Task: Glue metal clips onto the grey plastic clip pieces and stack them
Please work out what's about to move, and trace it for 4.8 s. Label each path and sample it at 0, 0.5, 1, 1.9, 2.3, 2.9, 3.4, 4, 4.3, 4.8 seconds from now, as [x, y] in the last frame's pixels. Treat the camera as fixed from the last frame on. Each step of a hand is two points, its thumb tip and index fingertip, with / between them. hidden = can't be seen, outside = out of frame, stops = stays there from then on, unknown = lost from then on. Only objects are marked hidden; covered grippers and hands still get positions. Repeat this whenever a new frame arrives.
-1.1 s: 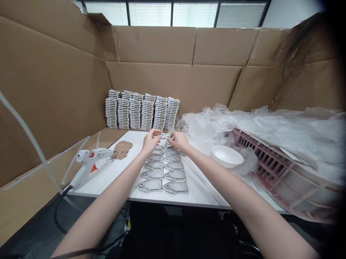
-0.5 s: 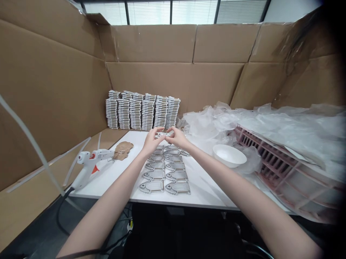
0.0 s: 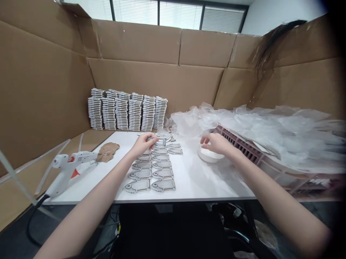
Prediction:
grey fish-shaped piece: [153, 138] [153, 139] [153, 139] [157, 139] [158, 141] [158, 141] [161, 140] [166, 146] [180, 156] [177, 158]
small translucent insert: hidden hidden [208, 145] [164, 135] [161, 136] [160, 138] hidden hidden hidden hidden
left hand: [160, 139]/[156, 142] [160, 139]/[156, 142] [159, 138]/[156, 141] [161, 139]/[161, 141] [160, 139]/[160, 141] [159, 137]/[160, 140] [161, 141]/[162, 140] [165, 144]/[167, 143] [160, 135]/[163, 137] [149, 134]/[151, 133]
right hand: [201, 146]/[200, 144] [208, 155]/[206, 155] [209, 146]/[209, 147] [167, 137]/[166, 137] [164, 138]/[165, 138] [162, 139]/[163, 140] [162, 140]/[166, 138] [168, 150]/[169, 148] [184, 158]/[184, 157] [183, 159]/[181, 158]

